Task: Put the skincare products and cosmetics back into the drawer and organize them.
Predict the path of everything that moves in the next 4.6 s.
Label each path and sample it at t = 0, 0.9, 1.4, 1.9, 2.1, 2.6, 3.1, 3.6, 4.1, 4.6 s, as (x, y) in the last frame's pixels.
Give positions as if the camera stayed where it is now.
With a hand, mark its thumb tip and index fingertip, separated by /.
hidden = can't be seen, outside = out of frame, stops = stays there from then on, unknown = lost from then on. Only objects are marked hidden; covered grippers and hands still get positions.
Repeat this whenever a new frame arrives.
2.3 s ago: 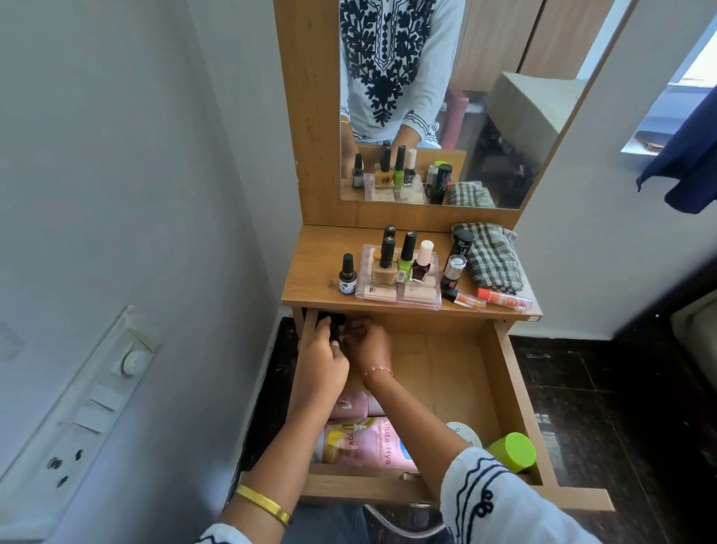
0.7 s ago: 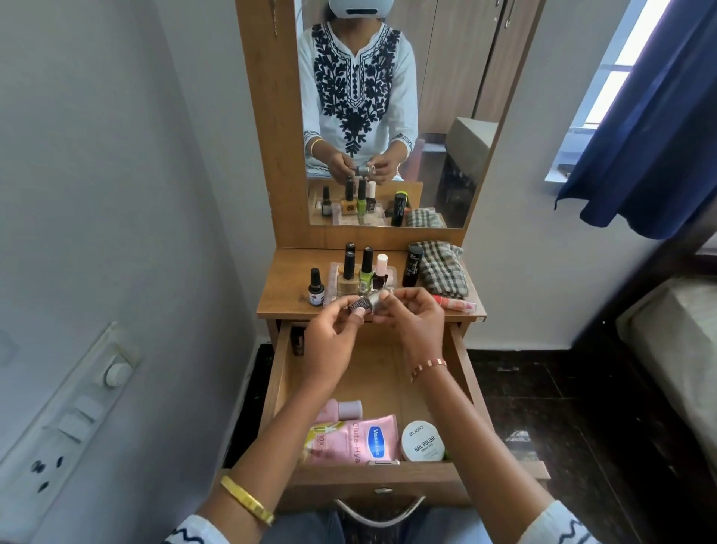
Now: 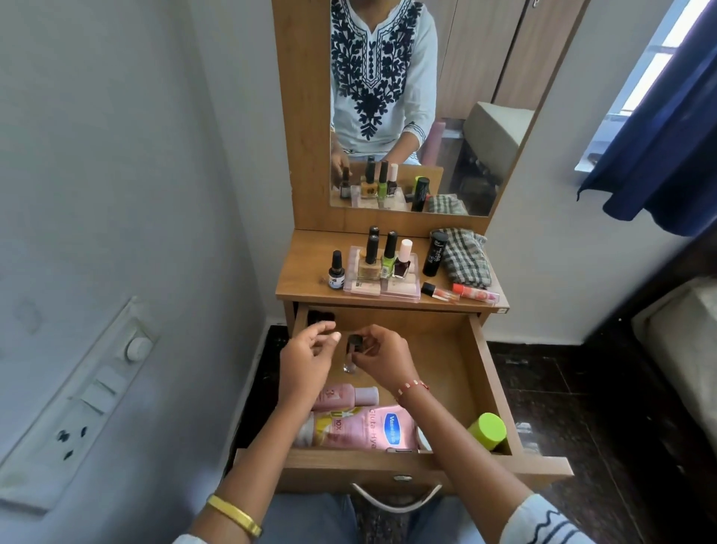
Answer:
glitter nail polish bottle: (353, 351) (346, 324) stops
beige nail polish with black cap: (370, 259) (370, 259) (370, 259) (370, 259) (370, 259) (370, 259) (370, 259) (372, 254) (369, 279) (341, 347)
green nail polish with black cap: (389, 255) (389, 255) (389, 255) (389, 255) (389, 255) (389, 255) (389, 255) (388, 257) (400, 253) (370, 334)
left hand: (337, 333)/(333, 320) (309, 334)/(310, 316) (309, 341)/(314, 323) (308, 341)/(313, 324) (308, 341)/(313, 324) (338, 312)/(342, 293) (366, 239)/(355, 220) (378, 241)/(367, 234) (368, 263)/(369, 247) (339, 335)/(345, 320)
right hand: (351, 354)/(352, 338) (340, 335)/(346, 324) (351, 343)/(349, 339) (343, 347)/(344, 339) (343, 347)/(345, 338) (373, 307)/(370, 300) (390, 233)/(397, 220) (393, 245)/(389, 235) (405, 241)/(404, 227) (364, 315)/(379, 307)

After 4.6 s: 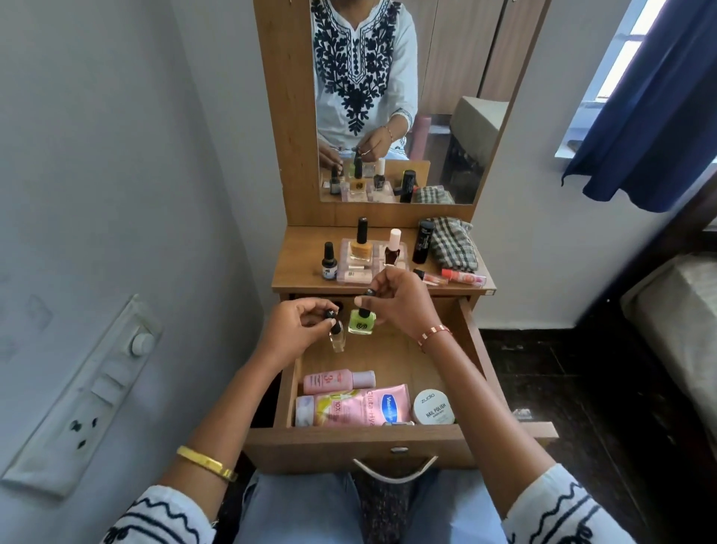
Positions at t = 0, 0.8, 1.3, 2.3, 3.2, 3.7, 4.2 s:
beige nail polish with black cap: (336, 332) (310, 338) (310, 333) (309, 329) (308, 330) (308, 330) hidden
green nail polish with black cap: (363, 316) (334, 335) (324, 332) stops
mustard nail polish with black cap: (361, 241) (361, 241) (361, 241) (361, 241) (357, 235) (352, 223) (346, 320)
left hand: (334, 321)/(339, 306) (305, 328)/(309, 312) (305, 322)/(307, 305) (303, 316)/(307, 301) (338, 237)/(342, 224) (323, 253)/(327, 239) (303, 318)/(309, 301)
right hand: (356, 300)/(371, 291) (339, 331)/(336, 320) (329, 321)/(330, 314) (327, 320)/(322, 309) (375, 218)/(363, 208) (371, 216)/(361, 209) (354, 309)/(347, 302)

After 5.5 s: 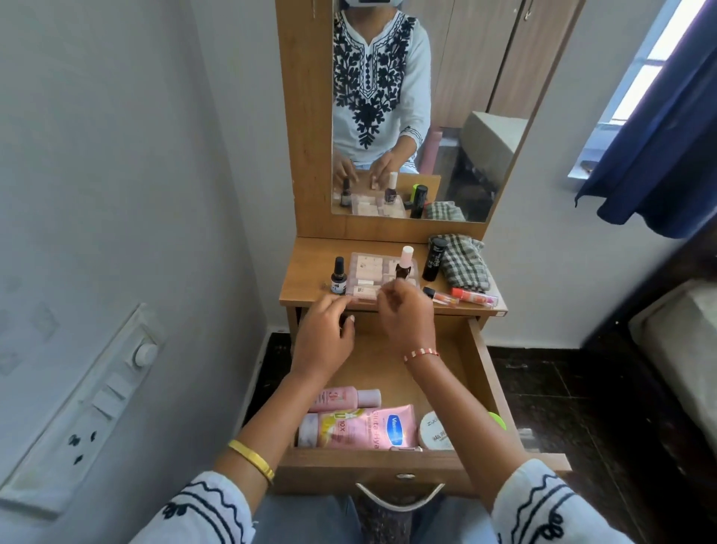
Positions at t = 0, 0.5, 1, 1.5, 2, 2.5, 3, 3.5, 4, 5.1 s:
maroon nail polish with pale pink cap: (404, 264) (402, 265) (363, 338) (353, 340) stops
black cosmetic stick tube: (434, 259) (434, 259) (434, 259) (434, 259) (434, 259) (434, 259) (436, 258) (427, 258) (388, 295) (397, 326)
peach lip gloss with black cap: (440, 297) (440, 297) (440, 297) (440, 297) (440, 297) (440, 297) (440, 297) (440, 297) hidden (429, 315)
left hand: (350, 314)/(353, 292) (367, 293)/(372, 272) (325, 337)/(329, 317) (324, 347)/(329, 325) (323, 349)/(328, 328) (345, 338)/(350, 318) (398, 291)/(404, 272) (397, 284)/(398, 263) (390, 297)/(383, 273) (400, 323)/(386, 299)
right hand: (379, 292)/(379, 292) (403, 258)/(405, 256) (359, 332)/(364, 326) (356, 338)/(354, 332) (358, 343)/(355, 343) (372, 321)/(370, 315) (436, 248)/(444, 233) (426, 247)/(435, 234) (424, 275)/(420, 272) (425, 315)/(433, 311)

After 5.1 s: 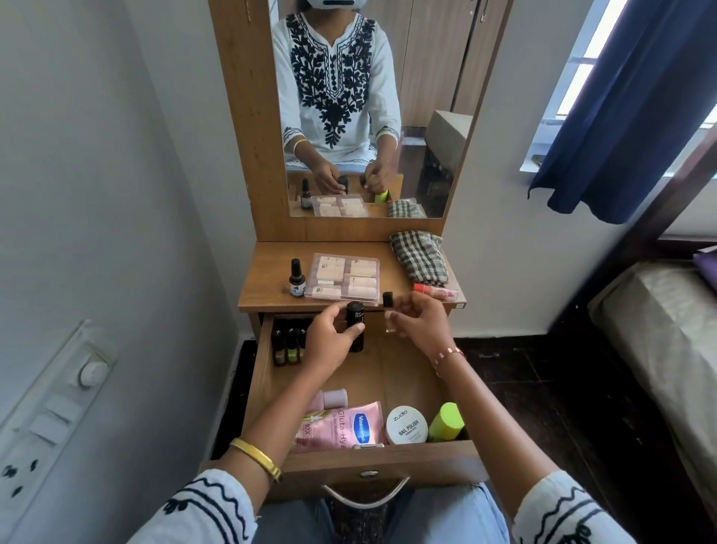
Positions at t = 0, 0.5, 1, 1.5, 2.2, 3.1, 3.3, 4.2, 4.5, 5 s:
black cosmetic stick tube: (355, 325) (363, 344) (372, 339) (375, 335) (371, 339) (413, 339) (413, 330) (406, 328) stops
peach lip gloss with black cap: (389, 312) (393, 339) (400, 333) (397, 331) stops
left hand: (361, 322)/(347, 299) (366, 343)/(356, 325) (377, 341)/(368, 322) (382, 345)/(374, 331) (376, 338)/(377, 338) (385, 343)/(383, 337) (387, 343)/(384, 331) (389, 339)/(389, 330) (391, 337)/(391, 329) (386, 342)/(390, 329)
right hand: (385, 313)/(392, 308) (394, 341)/(396, 329) (397, 339)/(400, 326) (393, 336)/(395, 327) (403, 335)/(407, 328) (419, 332)/(418, 324) (416, 334)/(413, 322) (406, 324)/(409, 320) (408, 325)/(410, 318) (406, 333)/(410, 320)

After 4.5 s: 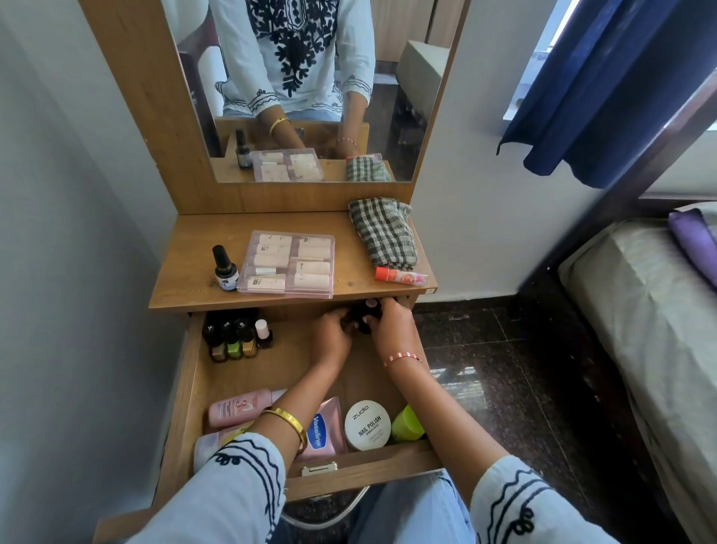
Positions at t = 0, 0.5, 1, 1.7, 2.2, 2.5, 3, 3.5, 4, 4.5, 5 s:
pink lip balm with orange cap: (401, 276) (401, 276) (391, 276) (368, 298) (361, 314) (377, 325) (387, 316) stops
left hand: (352, 325)/(353, 315) (347, 331)/(352, 315) (348, 316)/(350, 309) (344, 321)/(353, 314) (345, 333)/(352, 331) (340, 346)/(350, 338) (343, 342)/(345, 335) (355, 340)/(356, 320) (354, 338)/(356, 326) stops
right hand: (372, 313)/(374, 303) (370, 322)/(374, 306) (396, 282)/(398, 288) (366, 309)/(365, 300) (352, 324)/(359, 314) (375, 325)/(387, 311) (395, 316)/(393, 307) (392, 313)/(388, 316) (392, 313)/(388, 313) (397, 318)/(389, 312) (394, 312)/(389, 314)

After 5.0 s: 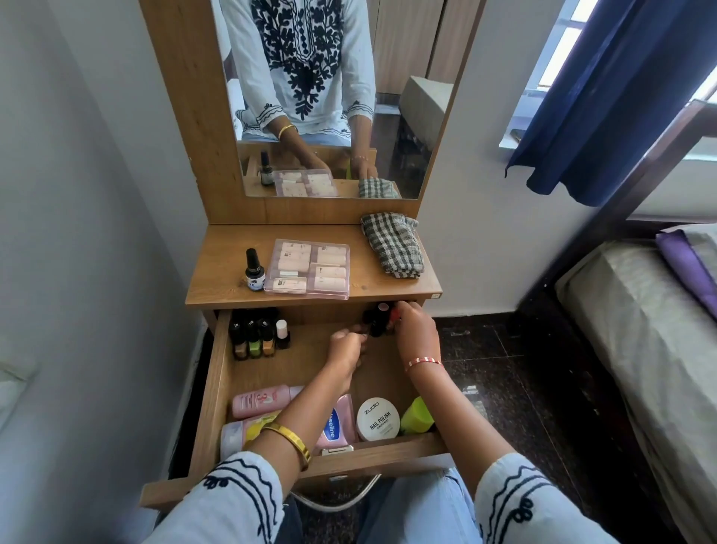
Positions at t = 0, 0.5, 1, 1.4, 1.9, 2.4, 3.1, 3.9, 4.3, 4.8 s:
pink lip balm with orange cap: (393, 319) (384, 338) (372, 343) (389, 324) (379, 327) (378, 324) (382, 322) hidden hidden hidden
clear pink plastic makeup case: (308, 268) (308, 268) (308, 268) (308, 268) (308, 268) (308, 268) (308, 268) (308, 268) (310, 267) (335, 289)
left hand: (363, 340)/(366, 329) (359, 348)/(367, 346) (361, 333)/(352, 332) (351, 334)/(353, 330) (357, 336)/(359, 325) (362, 337)/(365, 323) (370, 336)/(373, 324) (288, 312)/(289, 298) (282, 307)/(263, 281) (284, 308)/(295, 303)
right hand: (402, 314)/(397, 317) (396, 321)/(395, 318) (371, 341)/(368, 331) (388, 322)/(392, 332) (381, 323)/(383, 326) (381, 319)/(391, 317) (384, 319)/(393, 315) (337, 286)/(346, 285) (333, 286)/(346, 284) (374, 304)/(374, 302)

